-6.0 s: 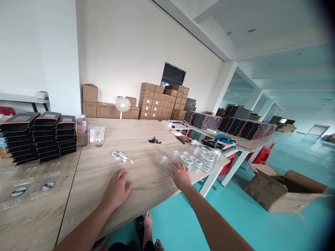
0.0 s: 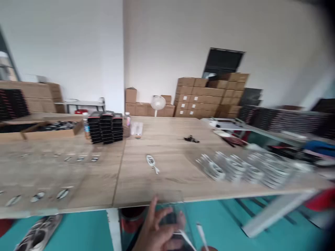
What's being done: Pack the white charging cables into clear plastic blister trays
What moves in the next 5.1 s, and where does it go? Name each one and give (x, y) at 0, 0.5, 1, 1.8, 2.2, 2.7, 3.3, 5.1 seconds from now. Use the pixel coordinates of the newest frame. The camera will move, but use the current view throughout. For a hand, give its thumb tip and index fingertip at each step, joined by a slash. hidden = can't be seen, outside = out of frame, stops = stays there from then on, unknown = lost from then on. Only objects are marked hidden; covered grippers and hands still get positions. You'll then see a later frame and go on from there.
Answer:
clear plastic blister tray: (172, 223) outside outside outside outside outside outside outside
left hand: (173, 222)/(156, 193) outside outside/(169, 225) outside (178, 248)/outside (179, 250)/outside (179, 247)/(173, 238) (176, 234)/(170, 234)

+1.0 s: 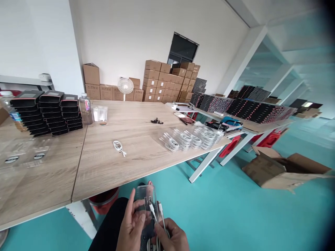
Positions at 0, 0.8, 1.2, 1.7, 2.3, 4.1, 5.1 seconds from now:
coiled white charging cable: (159, 234) (146, 237) (145, 238) (143, 232) (146, 236) (146, 231) outside
clear plastic blister tray: (148, 220) (142, 225) (141, 224) (139, 226) (140, 219) (141, 221) (141, 232)
left hand: (143, 208)/(135, 192) (144, 209)/(141, 215) (141, 206)/(140, 214) (142, 208)/(138, 211) (141, 206)/(137, 201) (140, 198)/(135, 200) (146, 211)/(146, 218)
right hand: (154, 219)/(157, 233) (140, 229)/(144, 240) (140, 230)/(142, 240) (142, 232)/(138, 234) (147, 217)/(145, 222) (156, 242)/(159, 223) (143, 241)/(139, 218)

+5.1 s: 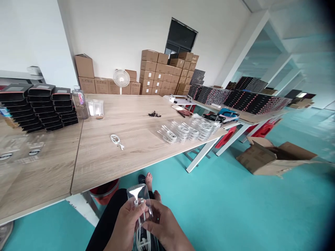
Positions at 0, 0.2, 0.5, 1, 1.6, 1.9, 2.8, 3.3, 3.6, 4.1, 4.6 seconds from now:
coiled white charging cable: (142, 236) (142, 237) (142, 242) (151, 234) (150, 236) (153, 239) (150, 241) (148, 235) (147, 229) (148, 206) (149, 209)
clear plastic blister tray: (141, 219) (141, 219) (140, 219) (149, 219) (149, 220) (151, 224) (147, 221) (146, 219) (146, 217) (145, 219) (145, 221)
left hand: (146, 200)/(145, 207) (147, 202)/(147, 202) (147, 198)/(145, 200) (147, 199)/(145, 202) (152, 206)/(151, 205) (149, 202)/(148, 203) (149, 206)/(149, 196) (149, 206)/(149, 199) (149, 206)/(148, 198) (150, 210)/(149, 203) (152, 216)/(152, 208)
right hand: (144, 226)/(139, 206) (145, 227)/(142, 212) (146, 216)/(144, 196) (150, 209)/(146, 195) (151, 205)/(149, 204) (157, 201)/(157, 200) (150, 201)/(144, 192) (152, 208)/(145, 193) (152, 209)/(144, 195) (150, 215)/(143, 203) (147, 225)/(142, 207)

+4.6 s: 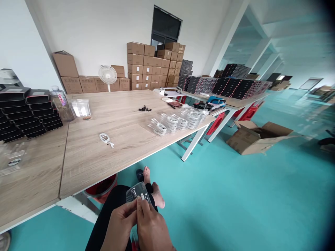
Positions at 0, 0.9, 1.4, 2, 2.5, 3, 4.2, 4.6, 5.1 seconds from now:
coiled white charging cable: (143, 199) (141, 228) (137, 217) (140, 210) (138, 204) (137, 206) (141, 191) (155, 157) (162, 124)
clear plastic blister tray: (140, 211) (138, 212) (136, 210) (137, 204) (135, 198) (135, 200) (140, 187) (154, 154) (160, 124)
left hand: (144, 205)/(145, 198) (138, 196)/(137, 196) (139, 193)/(136, 196) (136, 187)/(135, 189) (137, 189)/(133, 181) (136, 192)/(133, 181) (140, 180)/(137, 174) (128, 148)/(124, 137) (107, 142)/(110, 133)
right hand: (142, 214)/(136, 199) (141, 206)/(144, 186) (142, 200)/(144, 182) (138, 213)/(144, 182) (137, 216)/(137, 192) (139, 215)/(136, 197) unknown

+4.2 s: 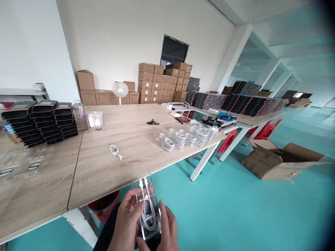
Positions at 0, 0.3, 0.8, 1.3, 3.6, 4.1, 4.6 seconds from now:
coiled white charging cable: (148, 213) (163, 175) (169, 139) stops
coiled white charging cable: (115, 151) (115, 151) (118, 152) (118, 155) (158, 219) (156, 228) (150, 212)
clear plastic blister tray: (147, 207) (162, 172) (167, 140) stops
left hand: (148, 200)/(144, 192) (136, 163)/(133, 151) (115, 154)/(119, 145) (115, 156)/(120, 148) unknown

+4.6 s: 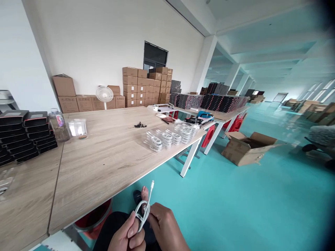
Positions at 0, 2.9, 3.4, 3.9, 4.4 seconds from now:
coiled white charging cable: (142, 214) (167, 218) (166, 233) (152, 250) (145, 250)
clear plastic blister tray: hidden (147, 213) (142, 234) (140, 235) (137, 236)
left hand: (133, 211)/(128, 234) (140, 221)/(126, 199) (141, 223)/(141, 219) (137, 224)/(133, 213) (137, 222)/(136, 225)
right hand: (145, 208)/(147, 224) (153, 217)/(158, 217) (161, 224)/(158, 230) (144, 237)/(149, 248) (137, 233)/(143, 247)

